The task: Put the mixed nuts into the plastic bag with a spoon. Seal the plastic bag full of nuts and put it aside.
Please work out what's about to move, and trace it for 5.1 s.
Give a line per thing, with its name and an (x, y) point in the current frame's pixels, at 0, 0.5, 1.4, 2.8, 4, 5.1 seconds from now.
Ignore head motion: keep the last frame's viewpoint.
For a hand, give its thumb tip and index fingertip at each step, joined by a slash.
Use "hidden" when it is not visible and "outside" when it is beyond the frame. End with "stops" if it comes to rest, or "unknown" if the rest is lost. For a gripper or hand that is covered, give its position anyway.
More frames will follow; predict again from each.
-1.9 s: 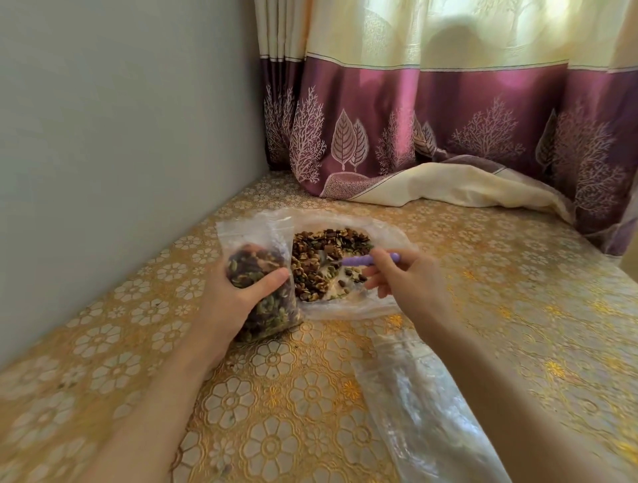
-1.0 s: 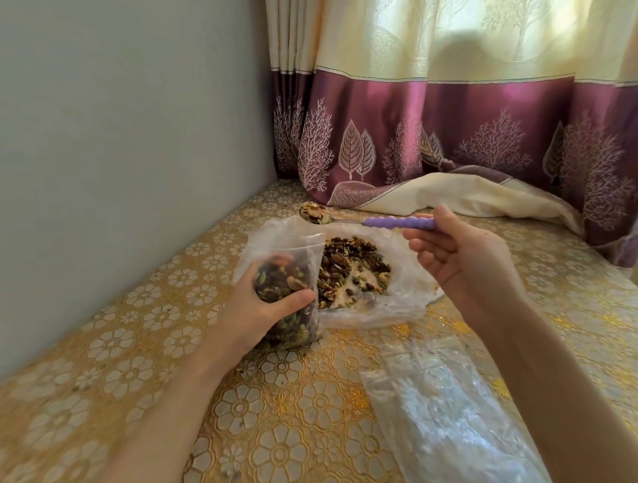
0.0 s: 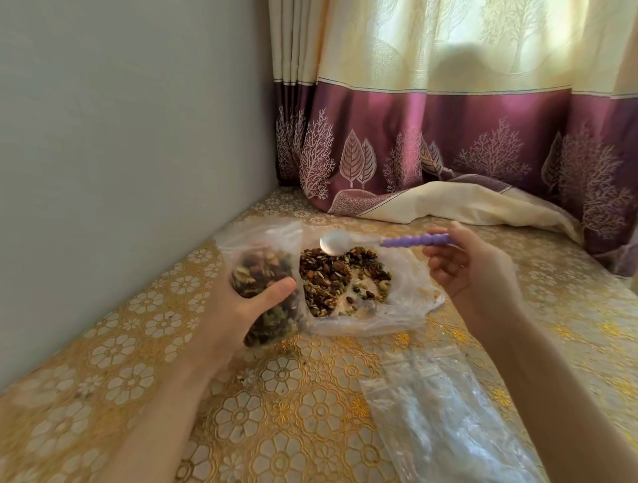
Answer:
purple-handled spoon: (387, 242) (379, 285) hidden hidden hidden hidden
small clear zip bag full of nuts: (265, 287) (287, 306) (347, 346) (384, 357) (386, 362) (385, 364)
left hand: (303, 294)/(281, 250) (311, 294)/(306, 272) (374, 363)/(370, 300) (375, 310)/(392, 309) (345, 303)/(348, 298) (356, 310)/(365, 308)
right hand: (447, 222)/(424, 234) (423, 275)/(412, 288) (370, 324)/(358, 303) (439, 312)/(410, 307) (435, 311)/(427, 316) (413, 311)/(406, 317)

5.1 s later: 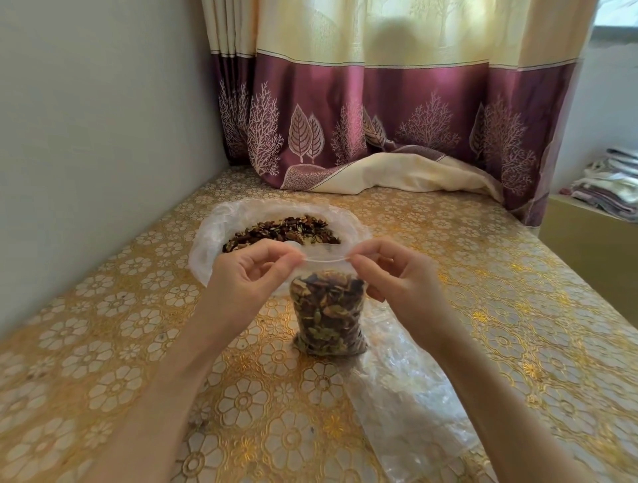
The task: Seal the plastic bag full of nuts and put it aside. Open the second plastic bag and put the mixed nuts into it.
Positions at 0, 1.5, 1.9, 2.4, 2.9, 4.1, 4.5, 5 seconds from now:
small clear zip bag full of nuts: (328, 304) (326, 307) (326, 307) (327, 311) (327, 304) (422, 233) (477, 251) (467, 250)
small clear zip bag: hidden hidden hidden hidden hidden hidden (396, 375) (385, 354)
left hand: (298, 259)/(308, 258) (322, 264)/(327, 264) (324, 260)/(330, 262) (333, 270)/(334, 264) (302, 258)/(303, 256) (358, 310)/(360, 270) (367, 329)/(367, 288) (342, 309)/(351, 284)
right hand: (351, 258)/(344, 262) (333, 261)/(330, 262) (331, 260)/(329, 260) (327, 264)/(326, 262) (356, 258)/(357, 266) (410, 245)/(436, 216) (476, 252)/(499, 236) (454, 246)/(468, 230)

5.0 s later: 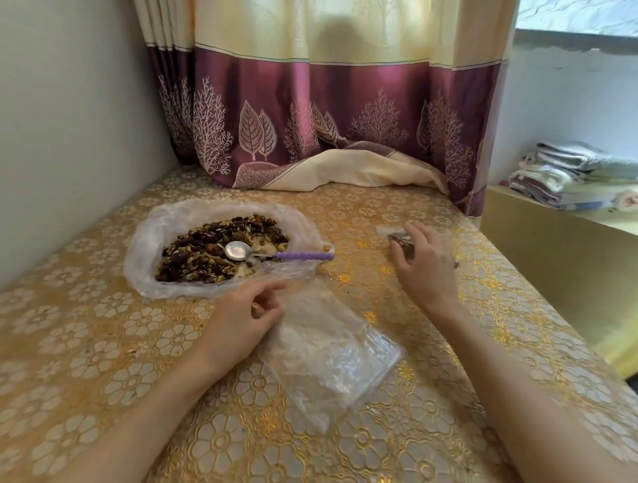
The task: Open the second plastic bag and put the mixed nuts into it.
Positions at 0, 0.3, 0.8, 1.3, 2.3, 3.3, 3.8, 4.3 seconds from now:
small clear zip bag full of nuts: (403, 243) (419, 252) stops
small clear zip bag: (324, 349) (305, 329) (277, 246) (287, 248) (276, 259) (270, 263) (257, 267) (252, 277)
left hand: (282, 308)/(291, 282) (269, 278)/(270, 274) (236, 247)/(240, 248) (280, 286)/(274, 287) (249, 257)/(239, 278) (209, 248)/(213, 240) (195, 238)/(204, 243) (262, 287)/(236, 208)
right hand: (392, 239)/(405, 223) (308, 280)/(309, 273) (307, 243)/(303, 235) (270, 276)/(261, 268) (305, 265)/(300, 276) (319, 262)/(308, 251) (299, 276)/(299, 265) (283, 286)/(282, 262)

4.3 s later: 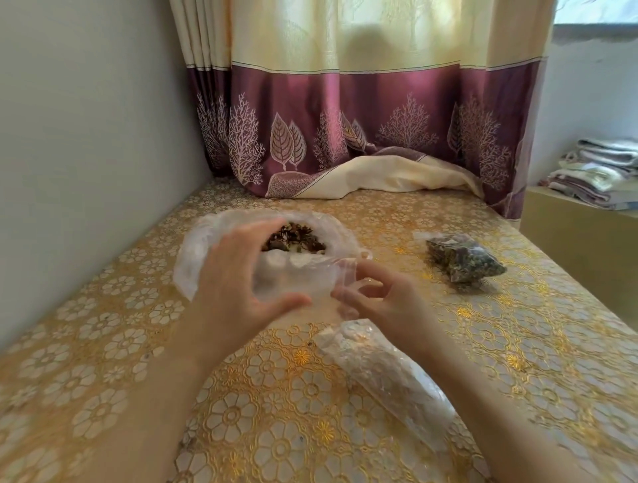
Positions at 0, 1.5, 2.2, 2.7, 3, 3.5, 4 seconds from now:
purple-handled spoon: hidden (320, 263) (323, 230) (312, 224) (307, 234) (305, 229) (251, 224)
small clear zip bag: (304, 284) (213, 265) (180, 268) (187, 270) (190, 272) (198, 278) (194, 285)
left hand: (317, 294)/(288, 216) (229, 244)/(228, 246) (200, 250)/(192, 250) (204, 250)/(197, 244) (208, 253)/(199, 245) (222, 264)/(209, 250) (216, 259)/(203, 246)
right hand: (336, 293)/(332, 269) (351, 260)/(362, 258) (347, 195)/(348, 212) (335, 201)/(333, 212) (334, 219)/(326, 229) (340, 216)/(332, 221) (289, 196)/(281, 209)

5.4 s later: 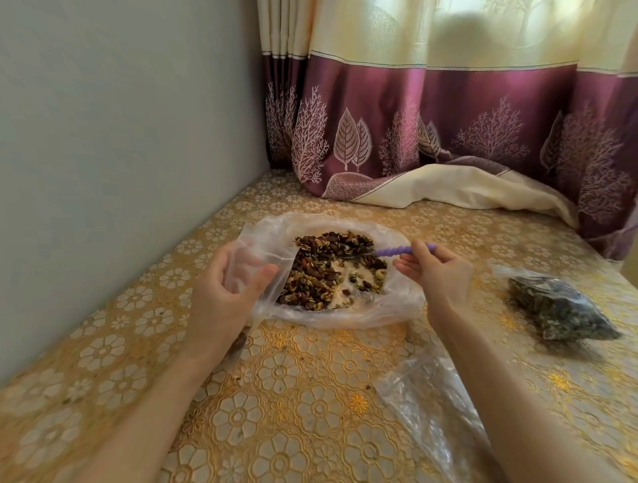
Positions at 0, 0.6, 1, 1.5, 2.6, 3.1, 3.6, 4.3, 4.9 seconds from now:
purple-handled spoon: (385, 252) (373, 257) (381, 255) (357, 219) (383, 236) (370, 250) (359, 254) (364, 248) (330, 222)
left hand: (276, 264)/(265, 252) (279, 267)/(265, 249) (277, 267)/(266, 257) (281, 268)/(264, 244) (265, 258)/(256, 240) (266, 257)/(257, 251) (266, 257)/(259, 249) (273, 262)/(265, 249) (271, 260)/(265, 252)
right hand: (413, 238)/(401, 247) (393, 261)/(386, 261) (416, 250)/(406, 255) (412, 209)/(400, 214) (414, 213)/(402, 230) (394, 236)/(375, 249) (386, 237)/(369, 251) (401, 241)/(390, 247) (383, 195)/(364, 214)

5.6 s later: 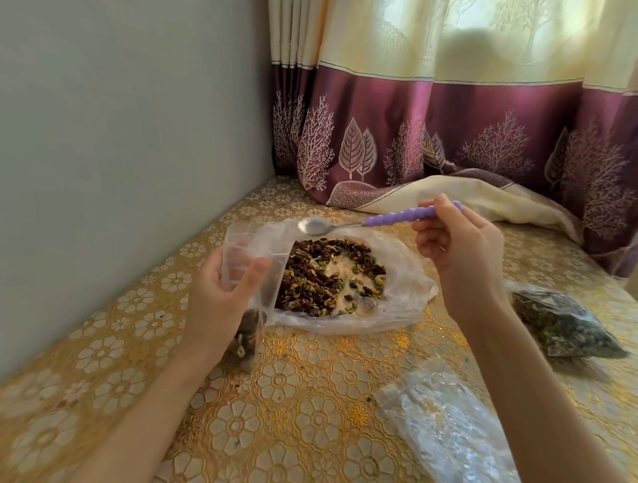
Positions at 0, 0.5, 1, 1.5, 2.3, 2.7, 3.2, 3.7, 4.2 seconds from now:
purple-handled spoon: (377, 220) (392, 269) (376, 277) (359, 274) (362, 221) (323, 234) (380, 228) (371, 274) (368, 280)
right hand: (435, 198)/(416, 211) (426, 239)/(415, 251) (408, 254)/(397, 262) (396, 265)/(384, 270) (422, 204)/(403, 215) (372, 213)/(355, 217) (431, 199)/(415, 215) (404, 232)/(393, 249) (407, 258)/(396, 266)

